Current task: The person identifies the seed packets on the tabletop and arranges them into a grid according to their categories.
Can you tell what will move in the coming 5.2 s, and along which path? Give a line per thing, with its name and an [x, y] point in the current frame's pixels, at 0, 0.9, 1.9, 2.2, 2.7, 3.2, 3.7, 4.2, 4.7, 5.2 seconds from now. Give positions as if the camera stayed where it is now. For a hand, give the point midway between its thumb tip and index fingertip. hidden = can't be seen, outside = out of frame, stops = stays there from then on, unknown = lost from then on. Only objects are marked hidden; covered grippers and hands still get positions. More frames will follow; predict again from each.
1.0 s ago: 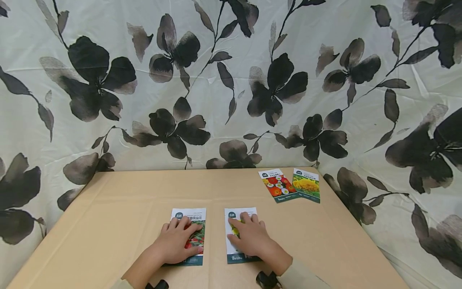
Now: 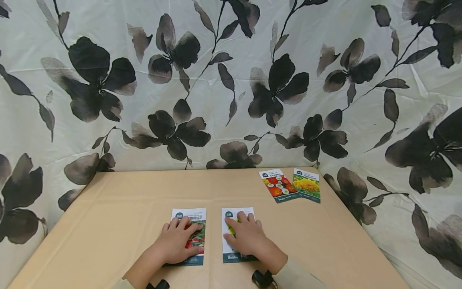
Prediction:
right hand: [222, 230] [222, 230] [221, 230] [221, 229] [223, 229] [227, 224] [234, 219] [226, 229] [224, 235] [227, 228]

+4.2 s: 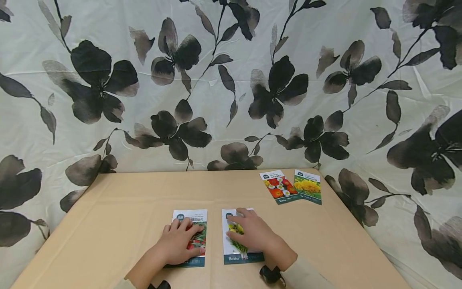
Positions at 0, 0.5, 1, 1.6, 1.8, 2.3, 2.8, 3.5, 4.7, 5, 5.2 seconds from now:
right hand: [225, 229] [224, 235] [227, 227] [243, 203] [248, 197] [262, 186] [269, 182] [269, 186] [267, 187] stops

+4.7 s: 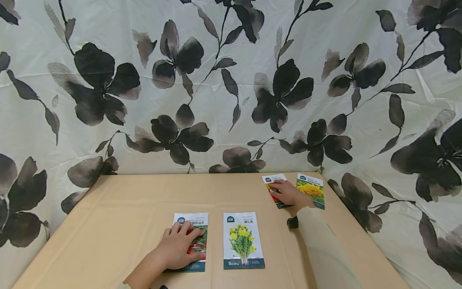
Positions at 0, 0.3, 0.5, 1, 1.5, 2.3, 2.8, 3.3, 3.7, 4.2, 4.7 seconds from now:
seed packet with red and white flowers: [279, 191] [279, 191] [278, 191] [278, 192] [277, 192] [276, 192] [274, 193] [273, 193] stops
right hand: [269, 190] [268, 190] [267, 190] [267, 190] [265, 190] [263, 190] [262, 190] [260, 190] [257, 191] unknown

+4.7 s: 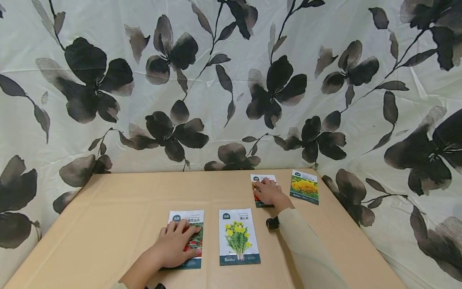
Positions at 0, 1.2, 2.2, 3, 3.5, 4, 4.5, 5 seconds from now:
seed packet with red and white flowers: [265, 190] [264, 190] [263, 189] [262, 187] [261, 187] [258, 187] stops
right hand: [252, 188] [251, 188] [250, 187] [248, 186] [248, 185] [245, 185] stops

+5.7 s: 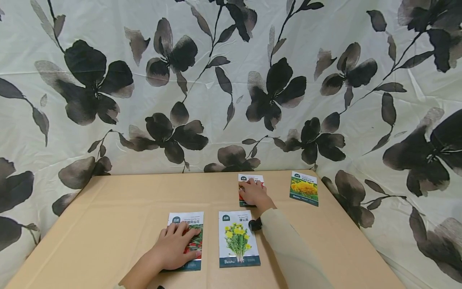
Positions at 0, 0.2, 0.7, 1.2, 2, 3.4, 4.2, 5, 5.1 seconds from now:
seed packet with red and white flowers: [251, 190] [250, 190] [247, 190] [245, 190] [244, 190] [232, 194] [228, 194] stops
right hand: [237, 188] [236, 188] [232, 187] [231, 187] [230, 187] [218, 191] [214, 191] [211, 192] [210, 192]

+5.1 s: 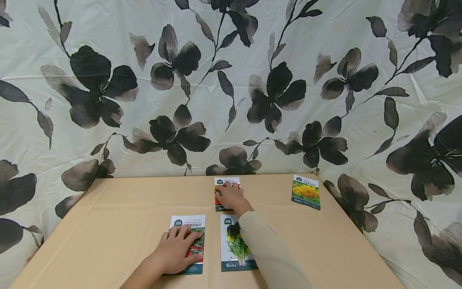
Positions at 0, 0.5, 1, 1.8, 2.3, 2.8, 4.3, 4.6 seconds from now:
seed packet with red and white flowers: [227, 193] [225, 194] [221, 194] [217, 193] [214, 193] [211, 193] [203, 194] [201, 194]
right hand: [213, 192] [210, 193] [206, 193] [201, 191] [199, 191] [196, 191] [188, 193] [186, 193]

